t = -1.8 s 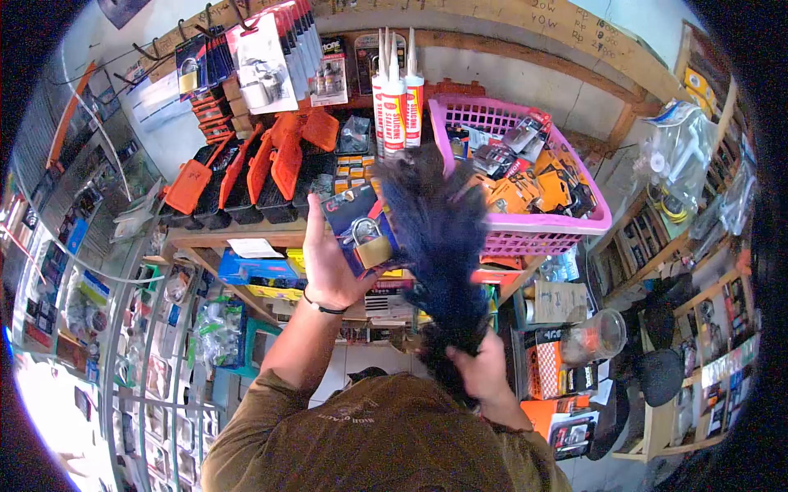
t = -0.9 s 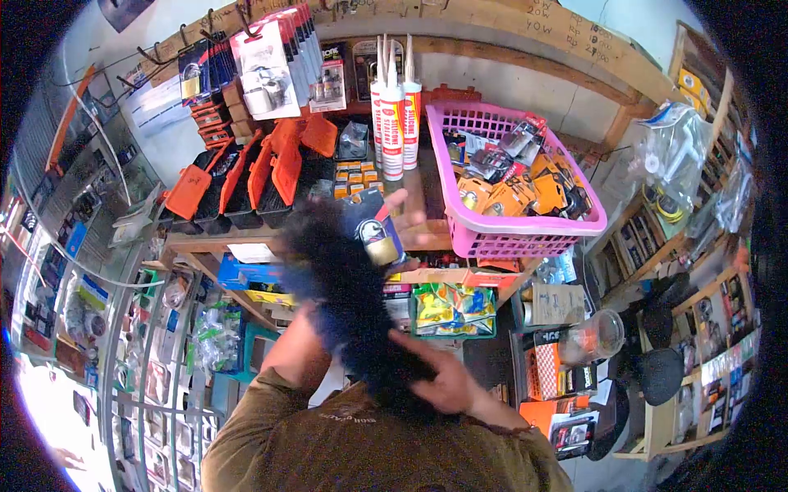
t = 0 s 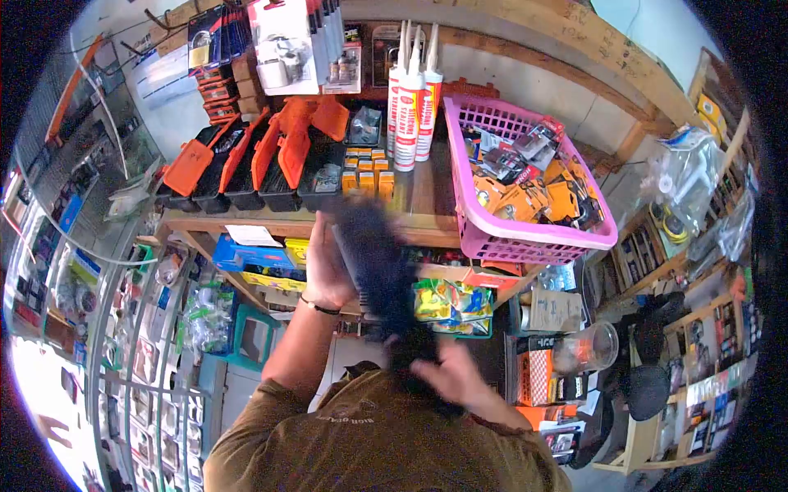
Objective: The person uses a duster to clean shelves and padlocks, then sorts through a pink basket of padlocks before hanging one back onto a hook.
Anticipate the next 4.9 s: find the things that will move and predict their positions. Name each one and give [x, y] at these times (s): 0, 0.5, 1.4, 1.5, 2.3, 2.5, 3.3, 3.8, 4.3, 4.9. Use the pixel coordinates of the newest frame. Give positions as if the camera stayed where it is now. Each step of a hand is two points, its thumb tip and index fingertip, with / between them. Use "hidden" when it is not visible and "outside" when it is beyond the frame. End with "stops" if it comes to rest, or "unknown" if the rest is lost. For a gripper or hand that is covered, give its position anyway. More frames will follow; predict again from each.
black and blue feather duster: [387, 295] [438, 277] [374, 292] [433, 274] [398, 276] [435, 261] [440, 259] [427, 263] [433, 268] [365, 293]
brass padlock on dark blue card: [343, 252] [368, 244] [388, 222] [372, 241] [359, 237] [369, 229] [371, 226] [365, 226] [374, 228] [393, 218]
left hand: [317, 208]/[382, 205] [315, 199]/[387, 197] [319, 193]/[393, 190] [317, 194]/[392, 188] [313, 186]/[387, 181] [319, 185]/[388, 183] [323, 183]/[393, 184] [312, 184]/[379, 179] [318, 184]/[391, 182] [340, 173]/[410, 175]
right hand: [416, 359]/[409, 326] [431, 347]/[428, 323] [416, 361]/[413, 329] [433, 344]/[430, 316] [412, 359]/[413, 329] [435, 341]/[429, 308] [429, 335]/[430, 307] [424, 341]/[424, 313] [440, 327]/[433, 310] [407, 350]/[408, 330]

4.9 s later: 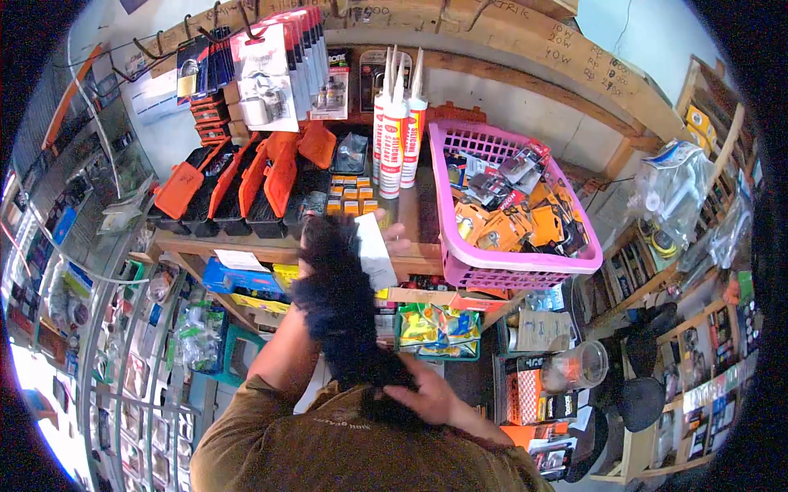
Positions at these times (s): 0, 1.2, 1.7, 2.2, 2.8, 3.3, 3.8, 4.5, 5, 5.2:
black and blue feather duster: [347, 322] [400, 288] [364, 204] [349, 172] [353, 196] stops
brass padlock on dark blue card: [372, 252] [352, 252] [274, 276] [219, 270] [137, 54] [148, 72] [195, 61] [191, 79] stops
left hand: [321, 208]/[389, 209] [312, 207]/[364, 203] [238, 246]/[274, 244] [214, 280]/[202, 238] [147, 47]/[107, 44] [159, 71]/[126, 51] [201, 66]/[163, 51] [367, 218]/[378, 209] [465, 174]/[469, 166] [451, 175]/[454, 161]
right hand: [388, 378]/[389, 358] [402, 350]/[404, 329] [369, 230]/[374, 208] [347, 185]/[355, 160] [145, 112]/[140, 69] [148, 127]/[154, 94] [189, 135]/[199, 91] [493, 260]/[487, 240] [519, 205]/[518, 202] [504, 222]/[501, 211]

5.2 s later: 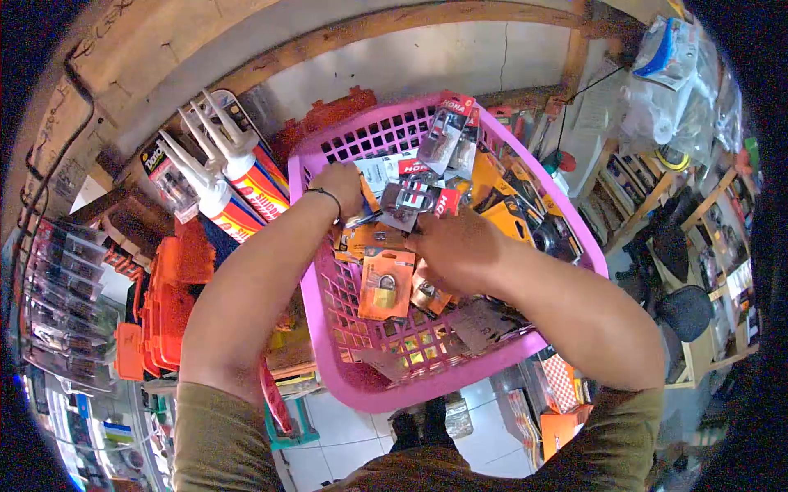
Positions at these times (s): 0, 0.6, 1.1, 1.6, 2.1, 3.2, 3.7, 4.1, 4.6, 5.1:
black and blue feather duster: [234, 252] [234, 252] [234, 252] [260, 291] [311, 482] [312, 435] [326, 424] [318, 439] [326, 442] [319, 446]
brass padlock on dark blue card: hidden [369, 199] [214, 473] [289, 472] [250, 450] hidden [232, 456] [225, 451] [216, 445] [216, 442]
left hand: [351, 206]/[351, 181] [352, 166]/[359, 161] [173, 449]/[218, 441] [264, 453]/[290, 455] [211, 431]/[245, 414] [185, 437]/[201, 414] [192, 436]/[209, 407] [200, 429]/[202, 413] [190, 439]/[198, 414] [191, 434]/[197, 413]
right hand: [432, 272]/[424, 251] [378, 201]/[389, 176] [286, 470]/[295, 458] [249, 366]/[256, 381] outside outside outside outside outside [384, 490]/outside

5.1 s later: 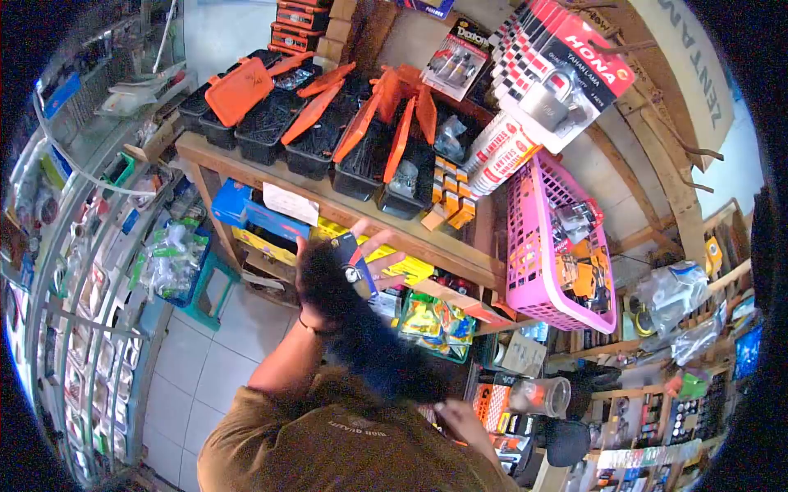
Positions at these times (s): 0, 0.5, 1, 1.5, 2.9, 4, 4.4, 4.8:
black and blue feather duster: [367, 338] [359, 339] [401, 301] [420, 299] [376, 319] [368, 324] [433, 295] [377, 337]
brass padlock on dark blue card: [352, 267] [344, 268] [336, 285] [346, 282] hidden [352, 263] [350, 265] [371, 255]
left hand: [298, 235]/[370, 220] [290, 234]/[362, 217] [295, 235]/[359, 219] [301, 241]/[367, 226] [300, 239]/[368, 222] [289, 230]/[360, 212] [307, 226]/[375, 210] [330, 220]/[394, 210]
right hand: [436, 402]/[442, 417] [429, 404]/[439, 414] [438, 401]/[443, 414] [443, 399]/[447, 415] [436, 404]/[439, 417] [443, 405]/[448, 424] [448, 409]/[451, 425] [448, 413]/[456, 427]

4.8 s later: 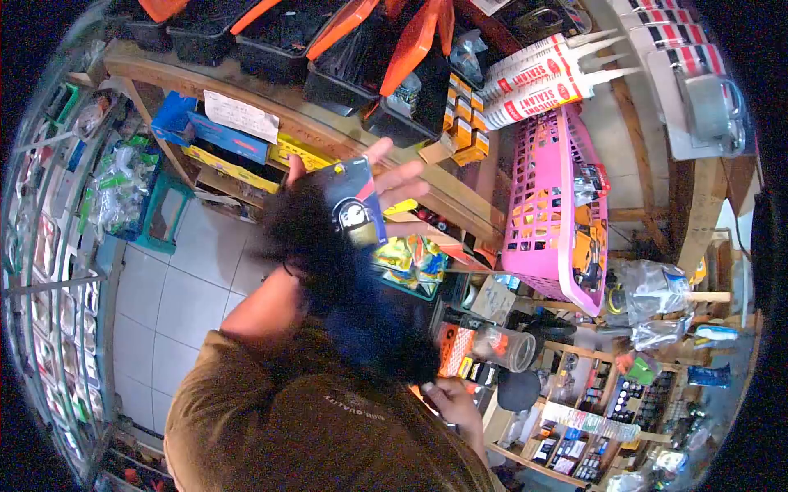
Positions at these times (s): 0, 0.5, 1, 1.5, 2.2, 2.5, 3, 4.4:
black and blue feather duster: [350, 301] [367, 301] [397, 283] [427, 264] [362, 310] [443, 239] [374, 270] [415, 250]
brass padlock on dark blue card: [352, 205] [356, 208] [348, 223] [339, 238] [335, 237] [337, 231] hidden [327, 261]
left hand: [293, 149]/[393, 139] [295, 155]/[400, 141] [286, 168]/[381, 156] [282, 180]/[370, 155] [270, 176]/[383, 161] [265, 171]/[372, 145] [244, 169]/[360, 145] [252, 183]/[378, 172]
right hand: [425, 386]/[430, 398] [437, 387]/[438, 395] [431, 391]/[427, 395] [432, 384]/[433, 395] [441, 379]/[440, 393] [445, 363]/[440, 379] [434, 366]/[434, 381] [448, 369]/[446, 386]

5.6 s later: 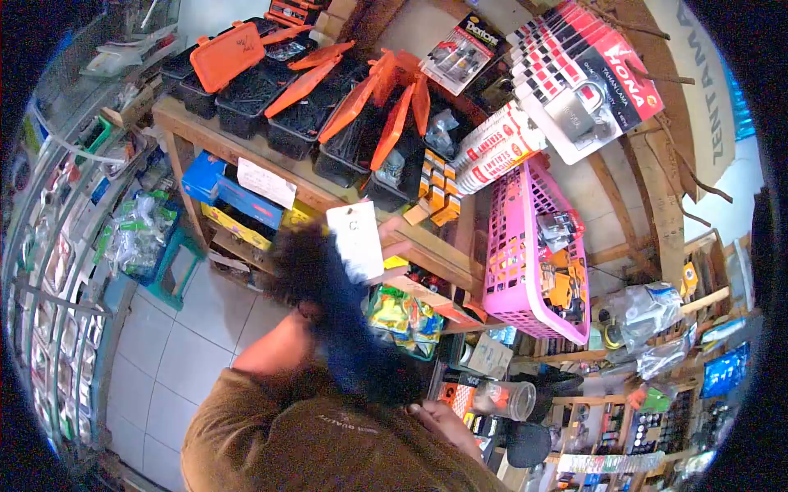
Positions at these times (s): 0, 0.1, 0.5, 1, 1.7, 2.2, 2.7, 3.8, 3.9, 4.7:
black and blue feather duster: [347, 326] [388, 310] [368, 325] [388, 321] [454, 297] [443, 296] [442, 302] [424, 293] [363, 325] [351, 326]
brass padlock on dark blue card: [357, 241] [334, 261] [371, 243] [390, 246] [390, 252] [376, 250] [380, 248] [383, 244] [390, 243] [389, 237]
left hand: [316, 221]/[371, 204] [315, 220]/[371, 204] [337, 230]/[390, 218] [357, 227]/[400, 218] [351, 223]/[408, 220] [345, 221]/[393, 215] [348, 217]/[394, 208] [359, 213]/[411, 207] [369, 221]/[414, 218] [359, 205]/[418, 208]
right hand: [411, 406]/[420, 421] [425, 390]/[423, 406] [421, 405]/[425, 423] [424, 408]/[426, 424] [447, 400]/[441, 418] [439, 397]/[432, 416] [437, 401]/[429, 415] [427, 398]/[421, 413] [421, 405]/[415, 417] [418, 403]/[420, 413]

